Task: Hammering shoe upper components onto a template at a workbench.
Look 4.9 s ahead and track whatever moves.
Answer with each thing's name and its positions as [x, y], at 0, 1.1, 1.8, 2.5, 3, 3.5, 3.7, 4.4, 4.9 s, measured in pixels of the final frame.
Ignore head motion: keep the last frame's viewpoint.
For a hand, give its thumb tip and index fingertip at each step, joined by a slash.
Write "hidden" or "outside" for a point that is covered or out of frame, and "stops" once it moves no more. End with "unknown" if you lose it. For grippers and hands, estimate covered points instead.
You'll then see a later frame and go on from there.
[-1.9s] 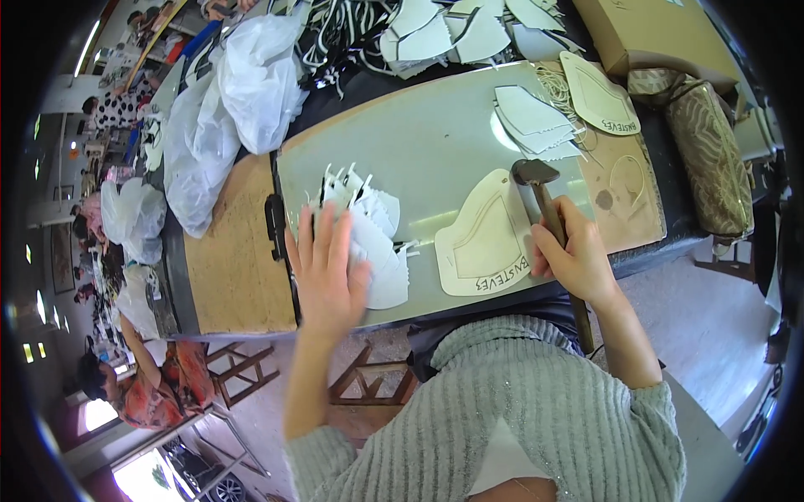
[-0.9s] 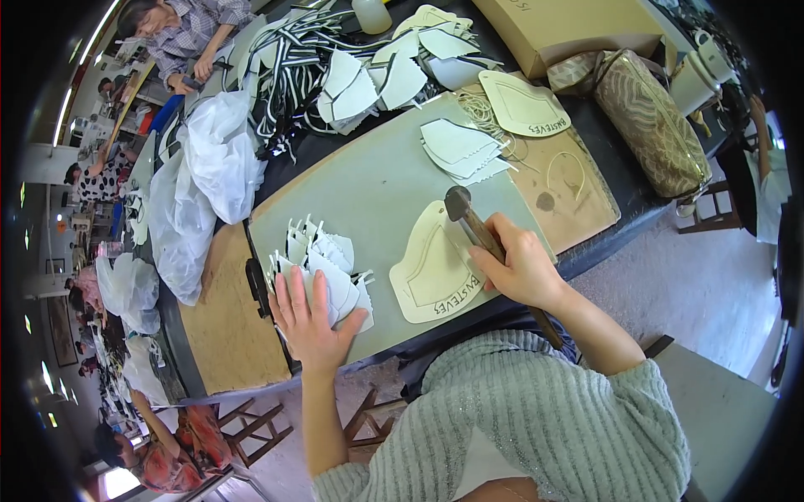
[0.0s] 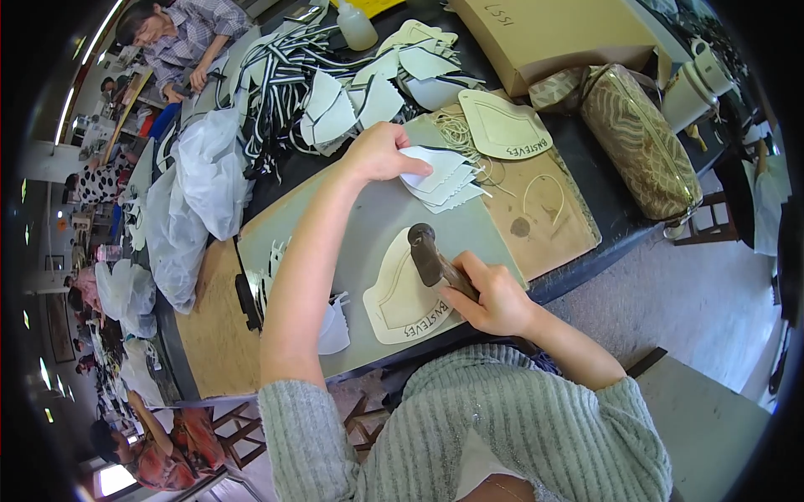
wooden-handled hammer: [455, 277] [459, 266] [465, 257] [450, 270] [450, 269] [462, 252] [461, 259] [465, 248] [461, 243]
cream lettered template: [407, 295] [407, 295] [407, 295] [407, 295] [407, 295] [421, 286] [416, 287] [421, 284] [424, 282]
white black-edged shoe piece: [430, 167] [351, 272] [416, 288] [412, 288] [412, 289] [429, 285] stops
left hand: [426, 172]/[404, 154] [364, 289]/[333, 250] [416, 304]/[390, 256] [402, 306]/[378, 262] [395, 308]/[385, 269] [414, 314]/[420, 295] [412, 298]/[405, 278] [408, 275]/[402, 263] [410, 279]/[407, 265]
right hand: [446, 296]/[457, 276] [446, 283]/[456, 271] [452, 270]/[456, 264] [438, 285]/[441, 277] [441, 281]/[443, 274] [469, 269]/[485, 250] [467, 268]/[484, 248] [470, 262]/[488, 239] [468, 257]/[485, 236]

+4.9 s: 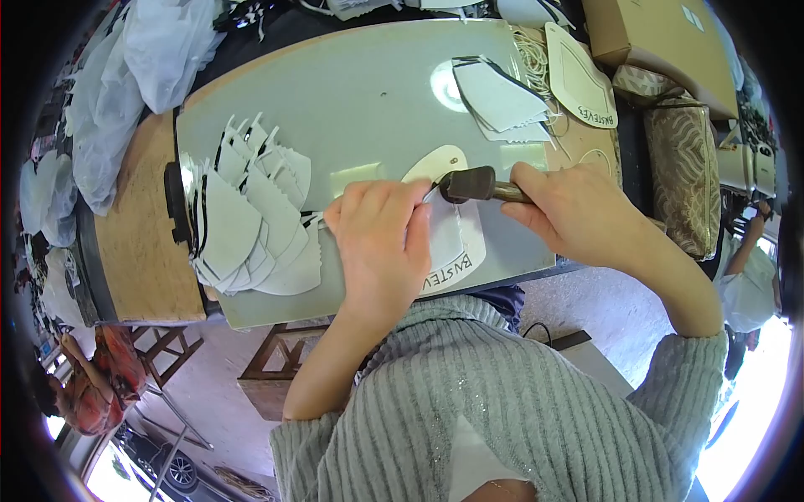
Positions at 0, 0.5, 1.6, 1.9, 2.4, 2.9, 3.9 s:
wooden-handled hammer: [502, 191] [515, 201] [494, 194] [478, 192] [498, 204] [494, 194] [500, 190]
cream lettered template: [443, 223] [439, 229] [429, 234] [426, 234] [438, 224] stops
left hand: [421, 213]/[427, 195] [421, 202]/[419, 199] [430, 242]/[438, 210] [426, 233]/[422, 191] [435, 239]/[433, 197] [436, 243]/[430, 200] [423, 246]/[422, 213]
right hand: [509, 212]/[533, 193] [495, 247]/[515, 228] [469, 246]/[495, 219] [460, 246]/[491, 214] [502, 223]/[528, 210] [504, 213]/[531, 194] [500, 213]/[530, 195]

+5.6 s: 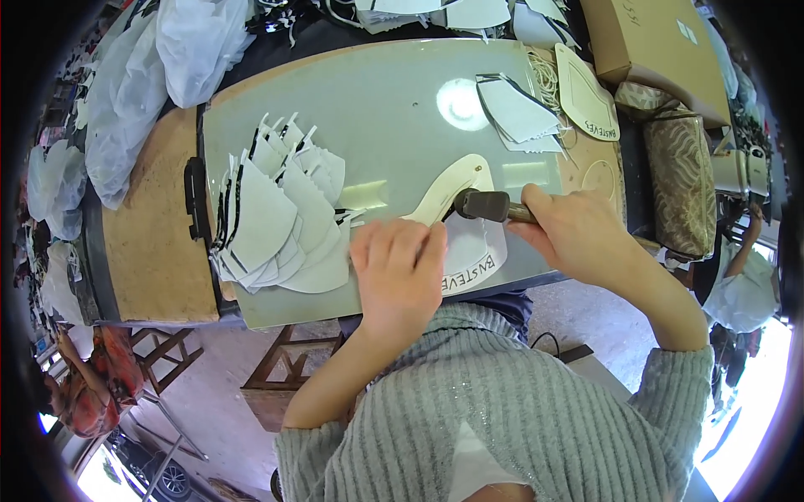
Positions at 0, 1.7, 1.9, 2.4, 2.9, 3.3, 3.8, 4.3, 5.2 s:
wooden-handled hammer: [516, 212] [520, 227] [522, 226] [514, 216] [512, 209] [505, 225] [514, 217] [513, 225] [511, 211]
left hand: [436, 252]/[440, 229] [446, 234]/[442, 217] [446, 249]/[449, 218] [446, 252]/[448, 218] [437, 255]/[437, 228] [440, 257]/[442, 231] [431, 257]/[433, 237] [442, 244]/[443, 224] [442, 258]/[443, 234]
right hand: [515, 229]/[542, 214] [518, 243]/[543, 229] [517, 242]/[545, 231] [511, 229]/[544, 218] [513, 225]/[542, 213] [507, 239]/[539, 228] [511, 234]/[541, 226] [509, 240]/[541, 230] [498, 225]/[529, 212]

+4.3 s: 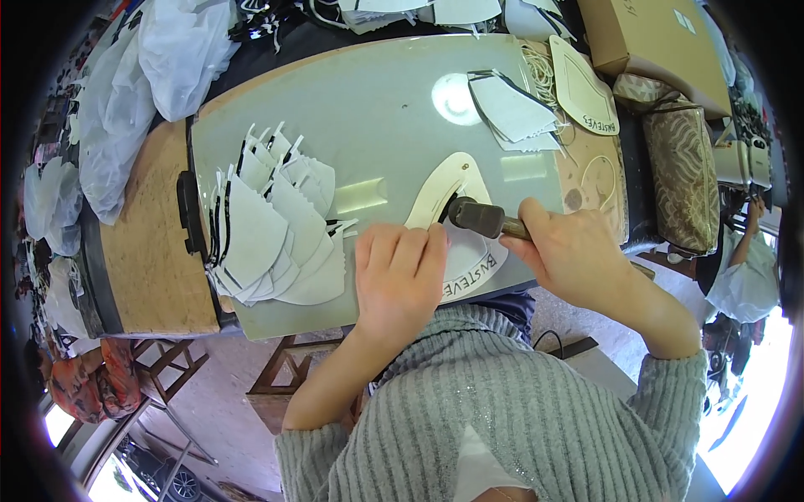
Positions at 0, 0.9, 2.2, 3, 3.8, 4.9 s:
wooden-handled hammer: [511, 227] [509, 214] [497, 234] [493, 223] [488, 236] [482, 212]
left hand: [438, 249]/[439, 230] [439, 264]/[439, 239] [430, 272]/[426, 253] [422, 278]/[425, 256] [425, 278]/[419, 262] [415, 276]/[411, 255]
right hand: [507, 244]/[540, 232] [495, 230]/[527, 214] [498, 251]/[528, 229] [503, 240]/[528, 205] [496, 256]/[516, 217] [481, 232]/[510, 217]

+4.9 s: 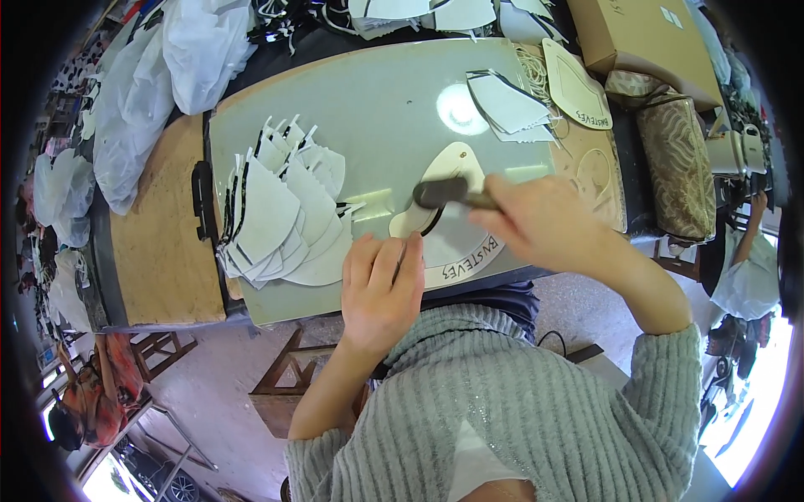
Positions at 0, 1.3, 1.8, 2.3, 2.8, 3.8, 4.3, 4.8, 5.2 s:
wooden-handled hammer: [480, 200] [518, 194] [517, 185] [524, 184] [527, 196] [528, 182] [529, 156] [566, 102] [558, 165]
white black-edged shoe piece: [452, 235] [450, 223] [453, 217] [264, 202] stops
white black-edged shoe piece: [506, 102] [506, 102] [506, 102] [506, 102] [506, 102] [438, 201] [437, 207] [427, 219] [429, 208]
white shoe piece with black reverse: hidden hidden hidden hidden hidden [450, 109] [453, 113] [490, 106] [495, 99]
left hand: [418, 265]/[414, 242] [484, 248]/[493, 234] [489, 232]/[493, 223] [270, 136]/[276, 137] [394, 126]/[405, 96] [436, 199]/[419, 174] [435, 210]/[415, 171] [427, 226]/[399, 167] [432, 218]/[409, 167]
right hand: [480, 218]/[507, 205] [504, 196]/[510, 209] [501, 183]/[509, 201] [502, 181]/[508, 200] [522, 179]/[512, 196] [517, 173]/[511, 183] [516, 144]/[497, 126] [551, 50]/[537, 62] [544, 135]/[535, 161]

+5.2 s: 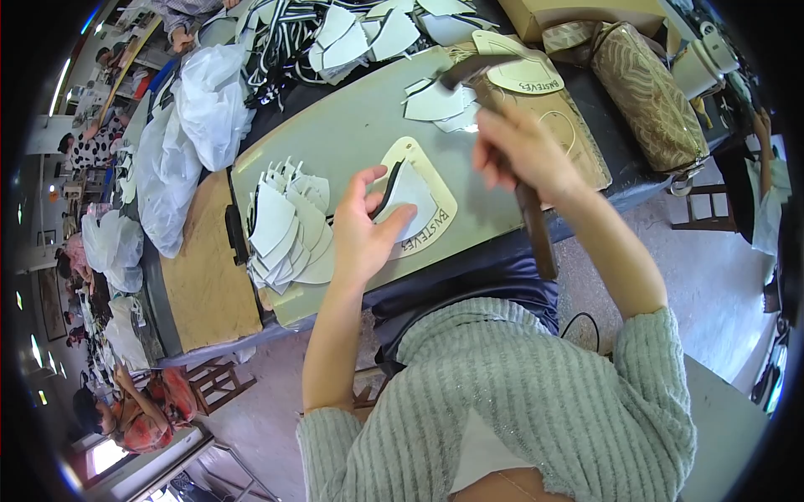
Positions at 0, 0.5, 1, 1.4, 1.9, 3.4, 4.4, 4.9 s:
wooden-handled hammer: [502, 132] [470, 157] [451, 158] [445, 168] [440, 172] [479, 147] [472, 149] [476, 155]
white black-edged shoe piece: [406, 201] [412, 200] [411, 198] [408, 205] [408, 206] [435, 197] [432, 199] [428, 202]
left hand: [412, 210]/[387, 173] [416, 209]/[390, 170] [415, 206]/[391, 170] [390, 217]/[362, 186] [390, 226]/[380, 202] [425, 203]/[416, 179] [422, 211]/[410, 188] [412, 211]/[406, 191]
right hand: [477, 110]/[482, 136] [451, 153]/[453, 167] [436, 162]/[431, 170] [433, 179]/[433, 183] [431, 183]/[436, 188] [475, 167]/[499, 147] [464, 165]/[488, 144] [476, 172]/[495, 151]

